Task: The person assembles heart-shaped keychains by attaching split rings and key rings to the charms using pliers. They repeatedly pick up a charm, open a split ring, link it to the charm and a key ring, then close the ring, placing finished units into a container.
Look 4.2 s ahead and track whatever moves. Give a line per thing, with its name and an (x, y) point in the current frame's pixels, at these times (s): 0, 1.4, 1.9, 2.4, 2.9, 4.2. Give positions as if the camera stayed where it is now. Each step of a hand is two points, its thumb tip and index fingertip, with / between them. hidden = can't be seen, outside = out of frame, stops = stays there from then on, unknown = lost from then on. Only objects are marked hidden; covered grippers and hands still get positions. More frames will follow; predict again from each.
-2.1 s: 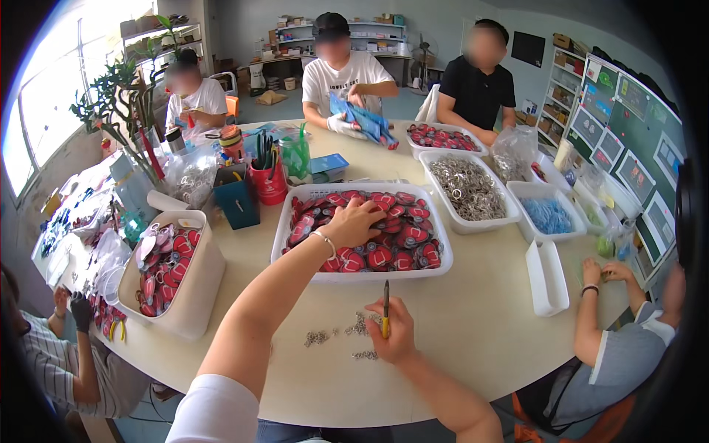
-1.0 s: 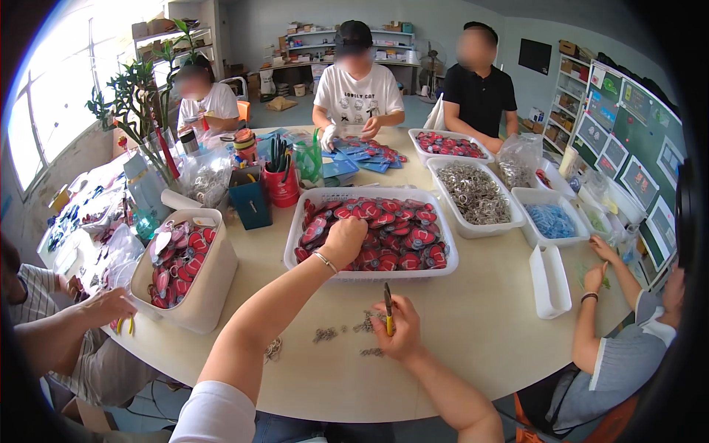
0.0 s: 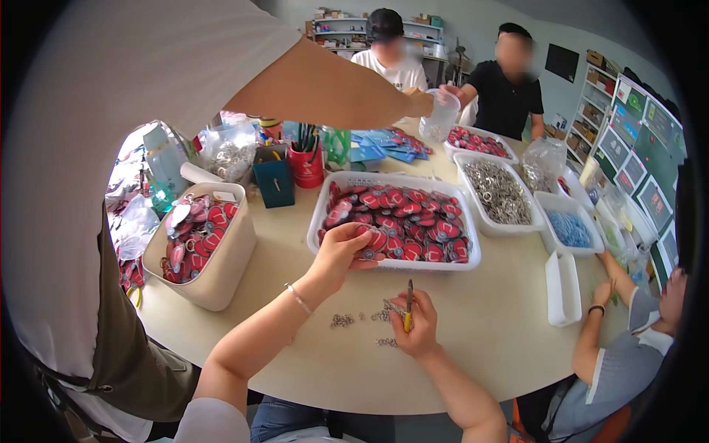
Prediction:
yellow-handled pliers: (409, 307) (360, 303) (364, 303) (384, 294) (369, 314) (377, 300)
red heart charm: (368, 238) (309, 294) (310, 297) (317, 297) (316, 296) (342, 325)
left hand: (371, 231)/(374, 231) (310, 285)/(311, 291) (314, 290)/(315, 296) (319, 289)/(321, 297) (319, 288)/(319, 296) (352, 332)/(348, 330)
right hand: (391, 313)/(396, 303) (361, 319)/(369, 310) (364, 321)/(372, 312) (382, 312)/(388, 307) (375, 334)/(380, 325) (361, 327)/(366, 326)

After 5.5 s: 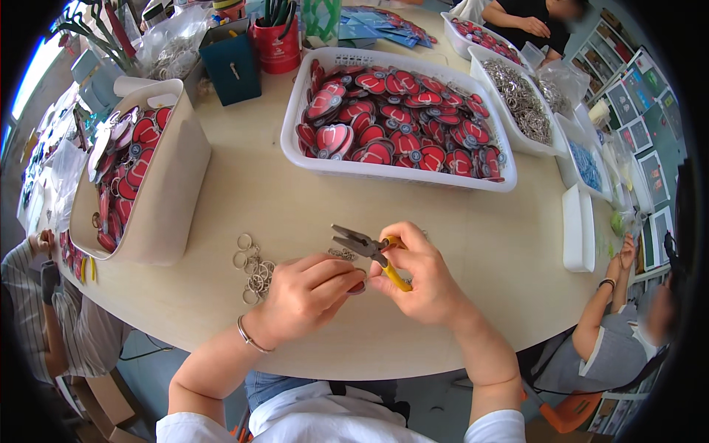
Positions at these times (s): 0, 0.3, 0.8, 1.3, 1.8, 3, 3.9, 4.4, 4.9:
yellow-handled pliers: (376, 253) (381, 253) (379, 250) (317, 240) (282, 240) (299, 215) (299, 214) (303, 217) (331, 306)
red heart charm: (354, 286) (353, 281) (308, 275) (262, 267) (218, 258) (271, 290) (270, 289) (265, 289) (249, 304)
metal key ring with chain: hidden hidden hidden hidden hidden (277, 269) (277, 267) (285, 269) (258, 302)
small metal split ring: hidden (364, 274) (320, 264) (273, 252) (229, 240) (280, 281) (279, 279) (274, 278) (272, 296)
left hand: (352, 286)/(356, 279) (353, 281)/(356, 272) (350, 282)/(353, 273) (271, 277)/(269, 269) (229, 248)/(226, 244) (276, 292)/(269, 277) (272, 290)/(267, 276) (266, 289)/(262, 272) (246, 303)/(246, 287)
right hand: (370, 280)/(380, 267) (368, 274)/(380, 265) (370, 272)/(382, 264) (306, 273)/(313, 265) (291, 268)/(294, 251) (272, 272)/(289, 264) (274, 271)/(290, 263) (276, 276)/(294, 263) (310, 340)/(339, 309)

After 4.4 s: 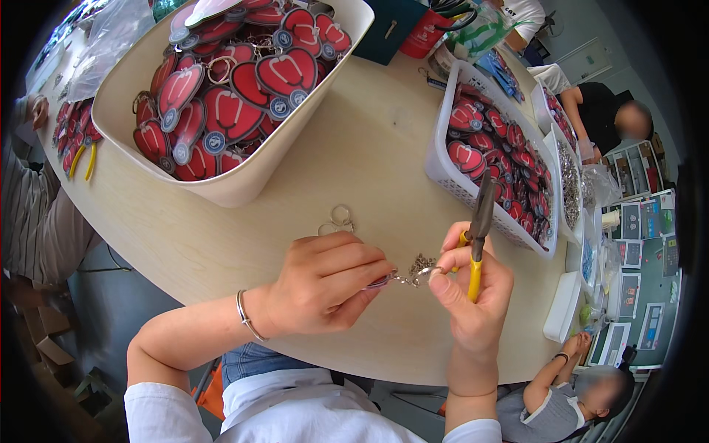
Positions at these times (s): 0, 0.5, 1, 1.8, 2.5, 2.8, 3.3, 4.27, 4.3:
yellow-handled pliers: (477, 237) (425, 314) (413, 321) (412, 336) (412, 328) (407, 313) (440, 282) (491, 246) (484, 244)
red heart charm: (377, 284) (365, 299) (367, 303) (369, 305) (371, 300) (366, 291) (165, 45) hidden hidden
metal key ring with chain: (423, 274) (379, 300) hidden hidden hidden hidden hidden hidden hidden
small metal split ring: (394, 276) (383, 293) (372, 309) hidden hidden hidden hidden hidden hidden
left hand: (369, 282)/(389, 268) (347, 293)/(380, 282) (344, 298)/(376, 292) (349, 298)/(373, 300) (350, 296)/(375, 293) (349, 288)/(380, 281) (169, 50)/(163, 46) (519, 151)/(505, 154) (511, 156)/(498, 161)
right hand: (427, 282)/(434, 270) (398, 344)/(428, 318) (400, 344)/(430, 325) (400, 349)/(436, 344) (398, 348)/(430, 336) (397, 338)/(423, 328) (424, 308)/(442, 290) (473, 260)/(475, 257) (468, 261)/(471, 259)

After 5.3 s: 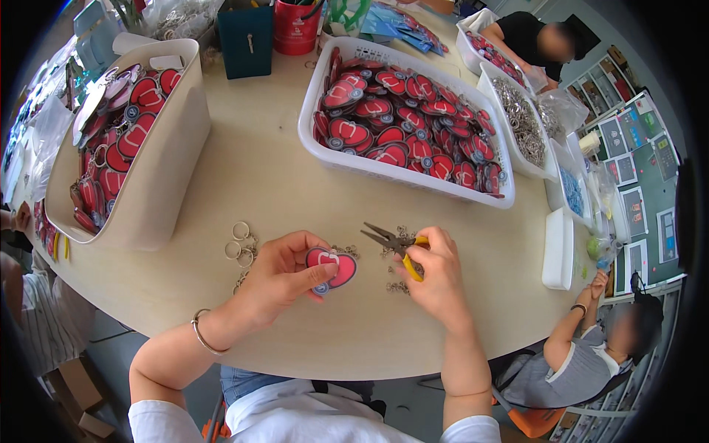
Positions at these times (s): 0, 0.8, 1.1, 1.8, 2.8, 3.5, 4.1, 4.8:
yellow-handled pliers: (398, 246) (408, 243) (394, 246) (399, 274) (418, 313) (404, 304) (358, 303) (258, 203)
red heart charm: (331, 268) (333, 272) (334, 272) (348, 300) (340, 308) (344, 311) (293, 317) (242, 288)
small metal split ring: hidden hidden hidden (364, 287) (360, 307) (358, 305) (306, 308) (280, 288)
left hand: (336, 265)/(333, 258) (341, 271)/(336, 262) (341, 271)/(337, 263) (354, 298)/(352, 303) (348, 316)/(354, 307) (331, 310)/(343, 299) (284, 310)/(291, 303) (238, 285)/(239, 272)
right hand: (399, 267)/(406, 258) (402, 265)/(412, 260) (395, 266)/(404, 257) (366, 289)/(385, 284) (369, 309)/(378, 300) (361, 311)/(369, 305) (308, 309)/(311, 299) (260, 234)/(272, 227)

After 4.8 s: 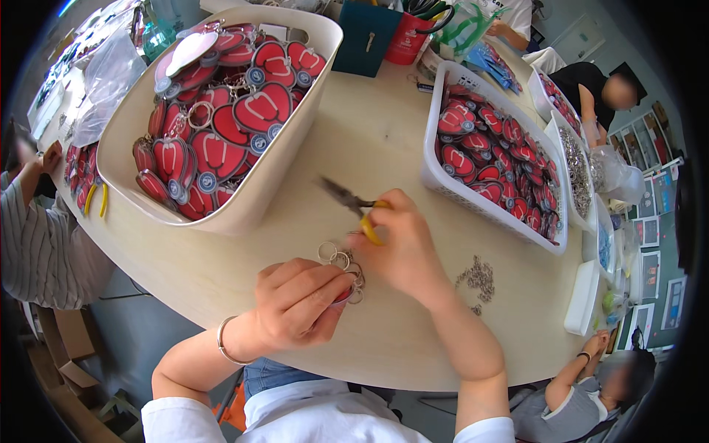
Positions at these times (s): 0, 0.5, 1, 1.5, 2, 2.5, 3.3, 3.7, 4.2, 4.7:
yellow-handled pliers: (357, 207) (432, 232) (437, 231) (449, 228) (419, 317) (429, 335) (432, 337) (429, 341) (428, 345) (423, 342)
red heart charm: (342, 295) (357, 295) (361, 299) (361, 302) (356, 314) (380, 317) (386, 324) (386, 327) (378, 325) (379, 324)
metal key ring with chain: hidden (386, 285) (388, 288) (403, 280) (380, 292) hidden hidden hidden hidden hidden
small metal split ring: (383, 299) (368, 281) (374, 290) (375, 292) (371, 310) (387, 320) (392, 330) (393, 334) hidden hidden
left hand: (333, 289)/(348, 279) (349, 297)/(358, 280) (346, 304)/(359, 285) (344, 307)/(359, 288) (336, 314)/(361, 299) (354, 320)/(386, 302) (364, 322)/(392, 315) (368, 325)/(393, 318) (369, 315)/(390, 322) (373, 324)/(388, 323)
right hand: (352, 239)/(366, 234) (389, 286)/(390, 285) (392, 291)/(392, 290) (404, 281)/(404, 282) (401, 343)/(429, 322) (418, 343)/(451, 342) (418, 353)/(444, 341) (415, 352)/(446, 345) (412, 352)/(451, 351) (413, 353)/(445, 351)

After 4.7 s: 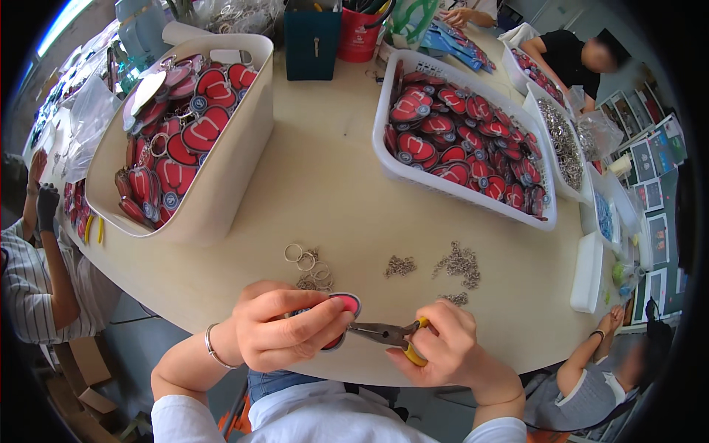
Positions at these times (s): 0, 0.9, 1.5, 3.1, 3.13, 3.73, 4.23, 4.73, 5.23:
yellow-handled pliers: (397, 336) (412, 347) (413, 351) (409, 338) (406, 332) (469, 151) (499, 198) (446, 251) (435, 254)
red heart charm: (333, 318) (349, 344) (353, 349) (351, 347) (348, 342) (166, 84) hidden hidden hidden
red heart charm: hidden hidden hidden hidden hidden hidden (447, 211) (364, 253) (364, 259)
left hand: (329, 318)/(341, 316) (343, 338)/(364, 347) (353, 350)/(368, 350) (357, 347)/(367, 339) (350, 339)/(358, 332) (173, 75)/(166, 46) (391, 243)/(390, 204) (371, 235)/(370, 236) (376, 262)/(374, 239)
right hand: (387, 348)/(420, 344) (395, 353)/(431, 345) (397, 358)/(428, 352) (401, 351)/(422, 335) (399, 350)/(420, 332) (461, 170)/(478, 167) (469, 206)/(464, 206) (441, 268)/(450, 261) (434, 274)/(442, 264)

